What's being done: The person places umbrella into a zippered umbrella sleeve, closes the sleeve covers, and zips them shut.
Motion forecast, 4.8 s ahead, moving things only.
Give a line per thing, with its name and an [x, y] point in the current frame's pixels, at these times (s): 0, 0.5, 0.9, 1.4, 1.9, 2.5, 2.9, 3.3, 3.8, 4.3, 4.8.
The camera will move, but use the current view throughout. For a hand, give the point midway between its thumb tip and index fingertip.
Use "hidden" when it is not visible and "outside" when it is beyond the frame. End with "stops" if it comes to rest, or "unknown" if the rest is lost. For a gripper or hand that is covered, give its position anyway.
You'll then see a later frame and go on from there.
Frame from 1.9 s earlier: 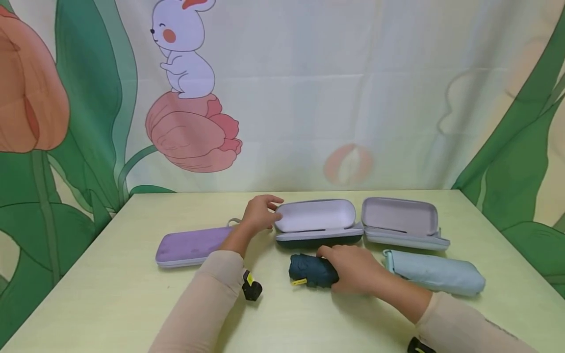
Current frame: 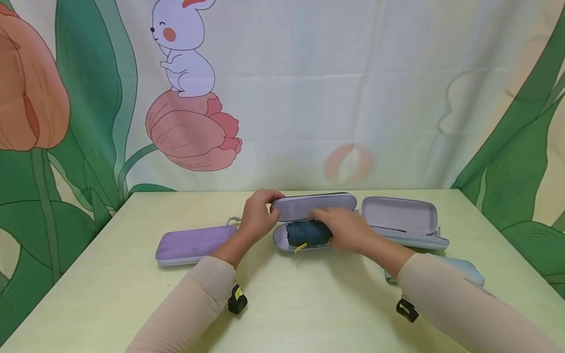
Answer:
dark green zippered case: [314, 223] [316, 222] [317, 222] [318, 223] [319, 228] [320, 233] [320, 235] [319, 236] [320, 241] [312, 238] [300, 246]
left hand: [274, 200] [276, 199] [278, 200] [279, 202] [282, 210] [285, 225] [284, 220] [290, 218] [292, 228] [285, 225] [274, 224]
right hand: [311, 224] [306, 225] [306, 226] [310, 228] [334, 209] [335, 219] [335, 225] [336, 225] [337, 222] [336, 220] [319, 230]

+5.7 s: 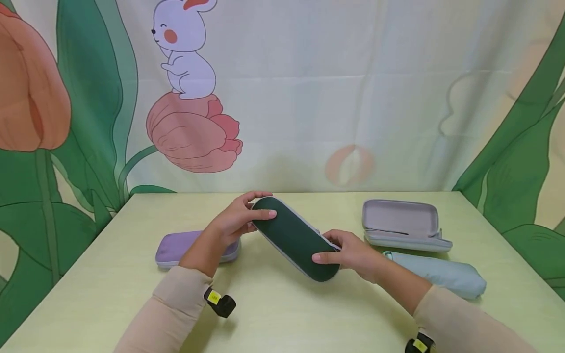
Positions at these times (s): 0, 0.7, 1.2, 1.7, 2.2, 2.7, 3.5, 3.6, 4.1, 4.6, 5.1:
dark green zippered case: [296, 238] [301, 232] [305, 230] [298, 232] [299, 235] [303, 243] [302, 247] [302, 247] [300, 250] [299, 251] [296, 255]
left hand: [268, 201] [276, 211] [288, 220] [282, 219] [284, 223] [288, 230] [285, 231] [285, 231] [284, 232] [284, 233] [282, 238]
right hand: [304, 243] [303, 241] [303, 242] [305, 238] [312, 239] [320, 228] [332, 216] stops

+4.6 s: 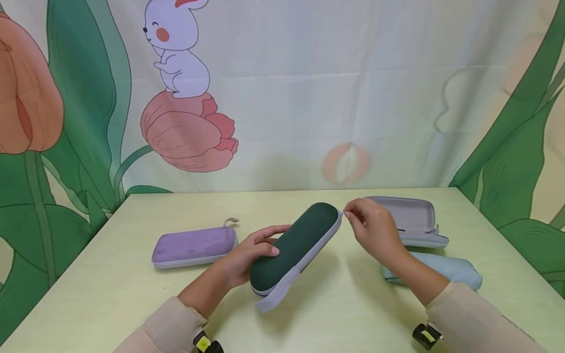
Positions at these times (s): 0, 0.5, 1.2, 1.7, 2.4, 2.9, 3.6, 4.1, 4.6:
dark green zippered case: [296, 249] [293, 254] [296, 243] [297, 221] [294, 211] [286, 205] [279, 212] [279, 217] [278, 218]
left hand: [280, 232] [278, 236] [273, 231] [255, 216] [247, 203] [249, 198] [259, 199] [259, 203] [258, 203]
right hand: [332, 210] [331, 214] [334, 214] [338, 213] [335, 216] [322, 227] [305, 244] [310, 245] [314, 236]

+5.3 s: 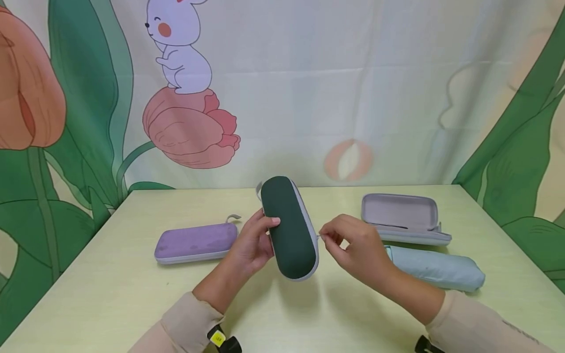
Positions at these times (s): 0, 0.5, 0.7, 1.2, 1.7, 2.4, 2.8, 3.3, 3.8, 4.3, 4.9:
dark green zippered case: [290, 227] [296, 242] [297, 243] [297, 248] [294, 257] [293, 240] [296, 222] [291, 216] [292, 228] [297, 243] [290, 238]
left hand: [273, 206] [283, 216] [282, 216] [282, 222] [284, 227] [275, 227] [260, 217] [250, 210] [250, 213] [254, 218] [249, 217]
right hand: [314, 229] [314, 225] [316, 223] [321, 215] [327, 209] [333, 203] [337, 204] [335, 208] [335, 211] [329, 222] [329, 222]

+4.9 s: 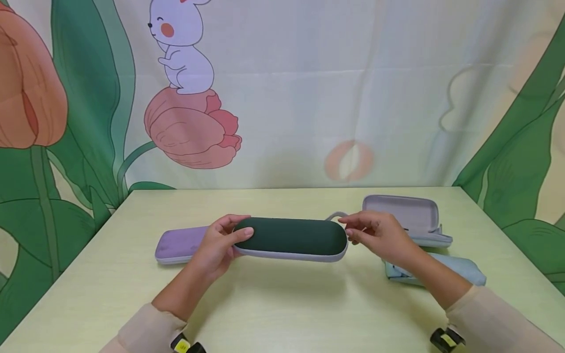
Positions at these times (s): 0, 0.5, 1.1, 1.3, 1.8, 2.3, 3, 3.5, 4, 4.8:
left hand: [250, 218] [247, 218] [260, 216] [261, 215] [264, 221] [277, 219] [344, 210] [356, 201] [352, 199] [356, 202]
right hand: [331, 223] [350, 225] [385, 239] [397, 244] [412, 253] [410, 259] [408, 262] [409, 260] [409, 264] [409, 265]

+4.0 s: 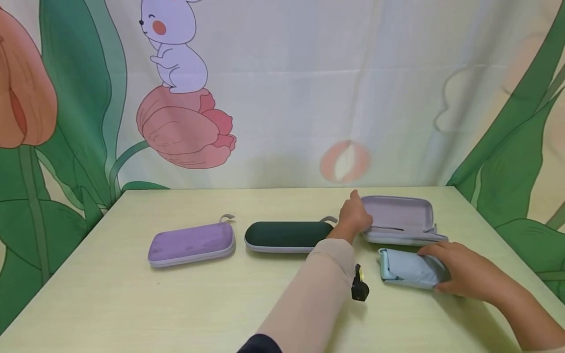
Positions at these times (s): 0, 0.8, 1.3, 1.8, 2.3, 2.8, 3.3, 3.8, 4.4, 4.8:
light blue folded umbrella: [429, 271] [424, 274] [429, 258] [415, 245] [408, 244] [406, 244] [409, 250] [409, 250] [409, 250] hidden
pale blue zippered case: [400, 223] [402, 229] [404, 230] [405, 231] [406, 231] [407, 232] [407, 233] [410, 239] [409, 244] [409, 245]
left hand: [347, 199] [351, 202] [355, 202] [357, 201] [358, 202] [359, 204] [358, 206] [361, 220] [367, 235] [365, 241]
right hand: [403, 263] [403, 264] [406, 248] [395, 237] [387, 237] [386, 238] [413, 218] [418, 212] [415, 232] [415, 237]

